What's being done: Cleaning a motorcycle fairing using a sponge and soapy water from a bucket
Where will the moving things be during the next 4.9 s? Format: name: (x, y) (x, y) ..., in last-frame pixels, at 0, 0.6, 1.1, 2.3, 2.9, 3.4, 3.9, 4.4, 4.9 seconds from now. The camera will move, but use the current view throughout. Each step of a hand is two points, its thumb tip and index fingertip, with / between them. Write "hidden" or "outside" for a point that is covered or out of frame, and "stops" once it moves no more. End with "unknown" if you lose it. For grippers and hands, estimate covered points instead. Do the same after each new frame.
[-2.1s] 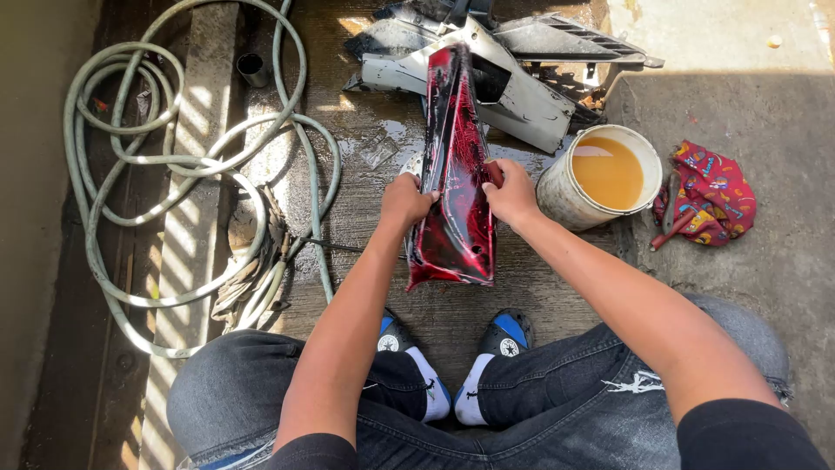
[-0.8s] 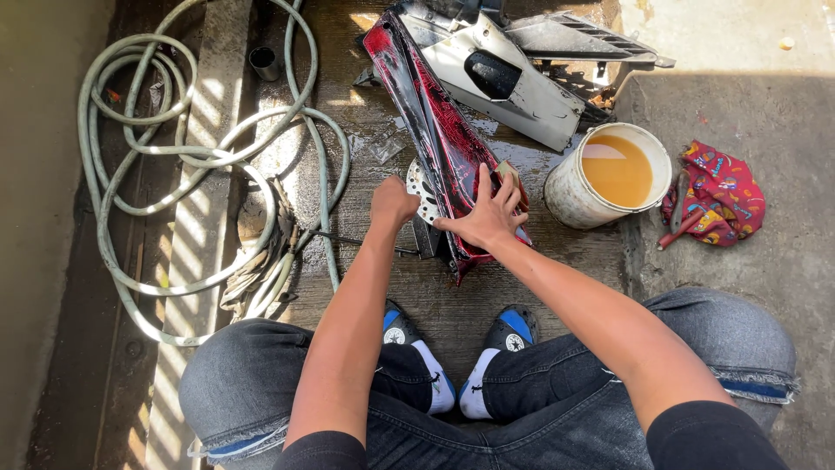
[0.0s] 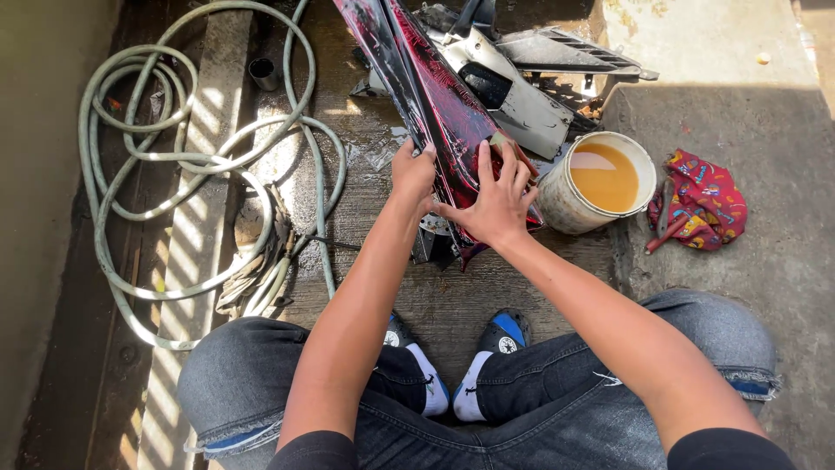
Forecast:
red and black motorcycle fairing: (431, 104) (419, 143) (396, 217) (381, 222) (385, 220) (383, 221) (397, 217) (388, 221) (389, 222)
small pale scrubbing sponge: (501, 141) (525, 124) (471, 176) hidden (472, 197) (464, 211) (522, 179) (573, 152) (588, 171)
left hand: (425, 145)/(418, 137) (392, 156)/(384, 147) (378, 201)/(373, 196) (437, 231)/(439, 175) (438, 229)/(439, 173) (438, 228)/(439, 173) (433, 233)/(440, 169) (438, 229)/(440, 177) (435, 228)/(440, 177)
right hand: (433, 203)/(482, 143) (521, 137)/(527, 129) (480, 190)/(471, 180) (512, 189)/(491, 169) (483, 207)/(467, 198) (478, 213)/(466, 209) (448, 192)/(442, 191) (587, 137)/(586, 137) (595, 154)/(588, 162)

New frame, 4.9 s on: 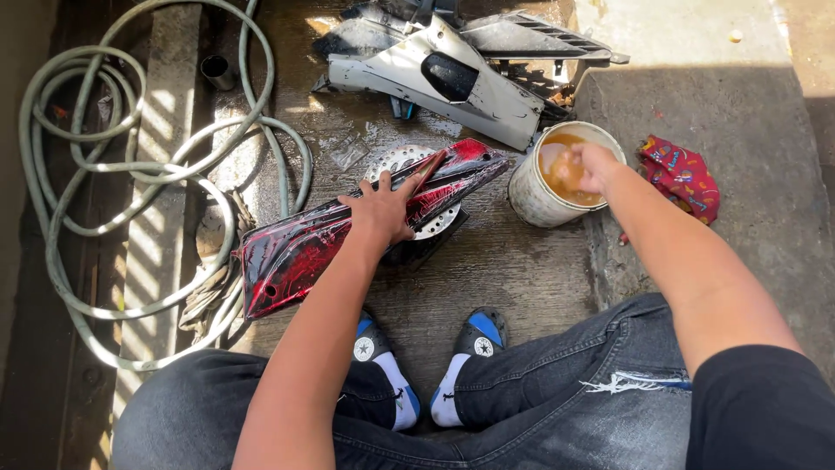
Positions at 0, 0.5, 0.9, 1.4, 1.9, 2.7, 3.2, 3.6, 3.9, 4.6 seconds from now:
small pale scrubbing sponge: (569, 162) (425, 156) (426, 188) (438, 176) (492, 165) (464, 185) (488, 168) (485, 171) (459, 198) (459, 206)
right hand: (575, 143)/(569, 152) (450, 159)/(417, 161) (439, 191)/(436, 181) (456, 182)/(444, 182) (504, 177)/(491, 167) (481, 189)/(463, 184) (504, 184)/(484, 171) (501, 185)/(483, 173) (474, 208)/(453, 197) (469, 207)/(456, 202)

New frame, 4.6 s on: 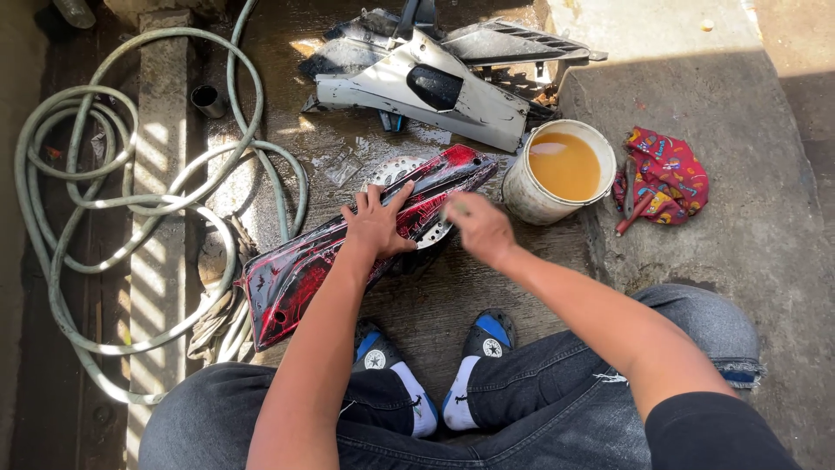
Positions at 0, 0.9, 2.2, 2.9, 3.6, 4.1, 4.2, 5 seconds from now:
small pale scrubbing sponge: (450, 211) (446, 217) (474, 178) (466, 197) (466, 172) hidden hidden hidden
left hand: (416, 245)/(408, 185) (417, 244)/(408, 183) (415, 244)/(408, 184) (415, 245)/(409, 184) (416, 246)/(408, 187) (414, 247)/(404, 187) (416, 246)/(406, 185) (415, 247)/(393, 194)
right hand: (460, 212)/(447, 208) (454, 217)/(436, 217) (487, 195)/(469, 179) (469, 221)/(459, 196) (482, 188)/(461, 174) (465, 191)/(447, 179) (446, 204)/(427, 189) (442, 209)/(426, 197)

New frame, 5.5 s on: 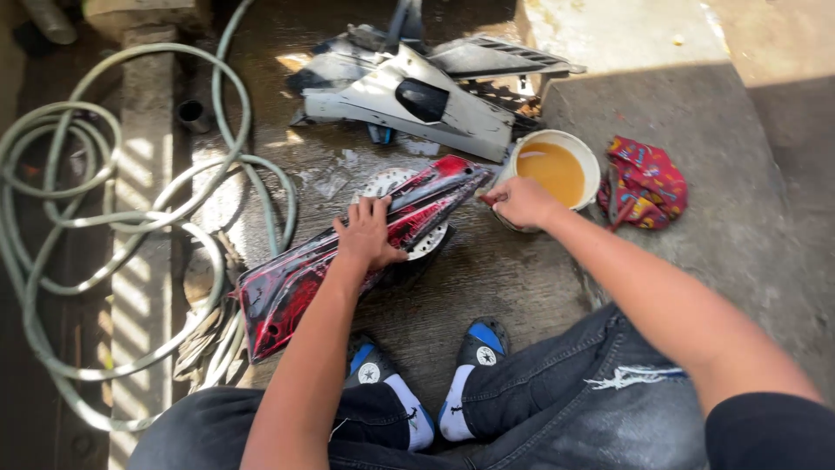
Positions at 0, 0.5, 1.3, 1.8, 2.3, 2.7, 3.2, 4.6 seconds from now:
red and black motorcycle fairing: (352, 255) (348, 253) (355, 262) (359, 259) (361, 256) (363, 257) (360, 256) (355, 234)
small pale scrubbing sponge: (489, 197) (498, 243) hidden hidden hidden hidden hidden hidden
blue chenille wash mitt: hidden hidden hidden hidden (553, 199) (551, 196) (553, 172) (450, 175)
slim red hand tool: hidden (516, 252) (492, 258) stops
left hand: (407, 257)/(384, 203) (403, 257)/(377, 205) (405, 266)/(378, 216) (405, 269)/(378, 217) (406, 264)/(380, 213) (410, 263)/(383, 212) (409, 262)/(382, 212) (422, 234)/(402, 178)
right hand: (498, 211)/(489, 200) (508, 261)/(507, 251) (541, 189)/(548, 189) (535, 207)/(538, 204) (532, 195)/(546, 185) (542, 199)/(540, 192) (559, 150)/(548, 153) (432, 173)/(441, 151)

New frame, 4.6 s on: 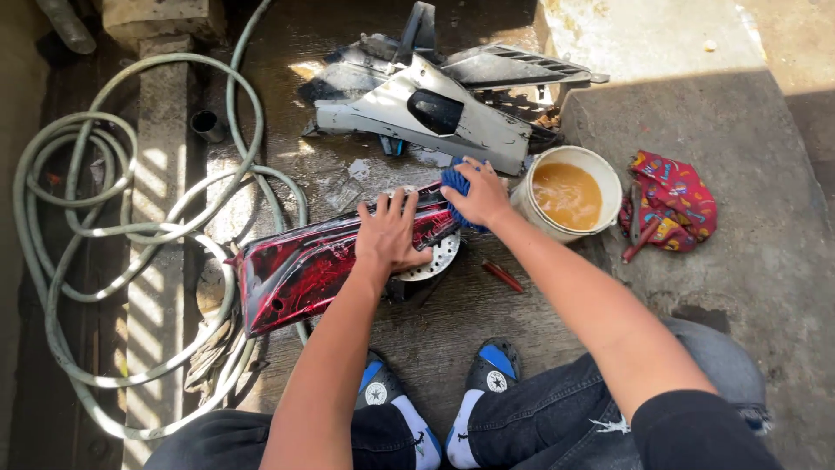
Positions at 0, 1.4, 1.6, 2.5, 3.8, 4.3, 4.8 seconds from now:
red and black motorcycle fairing: (363, 252) (380, 235) (388, 229) (369, 218) (378, 217) (370, 220) (389, 246)
blue chenille wash mitt: (461, 193) (362, 214) (298, 225) (300, 210) (264, 267) (351, 231) (346, 242)
left hand: (431, 253)/(412, 195) (285, 253)/(251, 229) (281, 252)/(252, 228) (253, 221)/(245, 196) (249, 208)/(246, 187) (296, 278)/(250, 209) (302, 309)/(268, 250)
right hand: (441, 191)/(452, 167) (358, 221)/(355, 201) (292, 243)/(287, 220) (283, 203)/(282, 183) (268, 294)/(235, 283) (340, 230)/(332, 216) (333, 240)/(335, 222)

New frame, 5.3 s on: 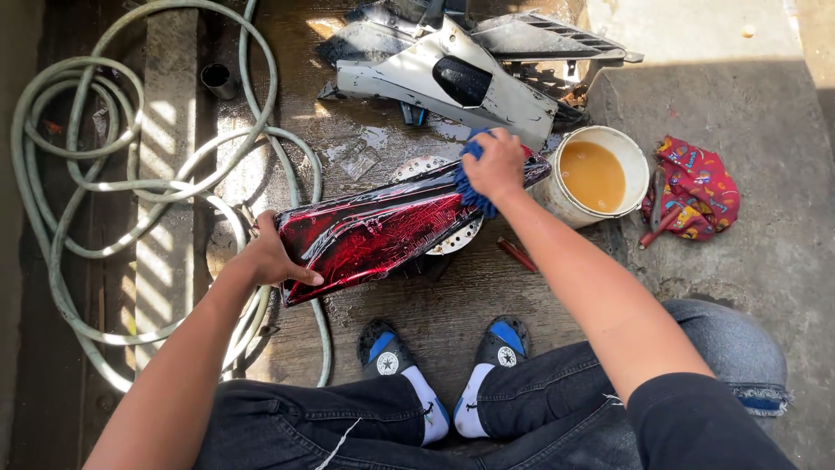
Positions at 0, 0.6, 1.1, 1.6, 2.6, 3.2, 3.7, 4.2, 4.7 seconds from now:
red and black motorcycle fairing: (402, 225) (400, 216) (419, 215) (413, 231) (369, 233) (385, 212) (373, 227) stops
blue chenille wash mitt: (479, 172) (346, 207) (378, 196) (508, 179) (665, 204) (699, 191) stops
left hand: (316, 275)/(275, 218) (321, 286)/(279, 223) (329, 292)/(293, 237) (331, 284)/(299, 228) (286, 283)/(250, 225) (294, 280)/(254, 213) (376, 236)/(324, 167) (442, 224)/(435, 166) (439, 221)/(436, 169)
right hand: (470, 156)/(473, 145) (302, 221)/(316, 199) (369, 211)/(365, 191) (501, 160)/(499, 144) (658, 184)/(672, 173) (496, 154)/(507, 138) (492, 176)/(499, 157) (530, 182)/(519, 201) (572, 147)/(567, 153)

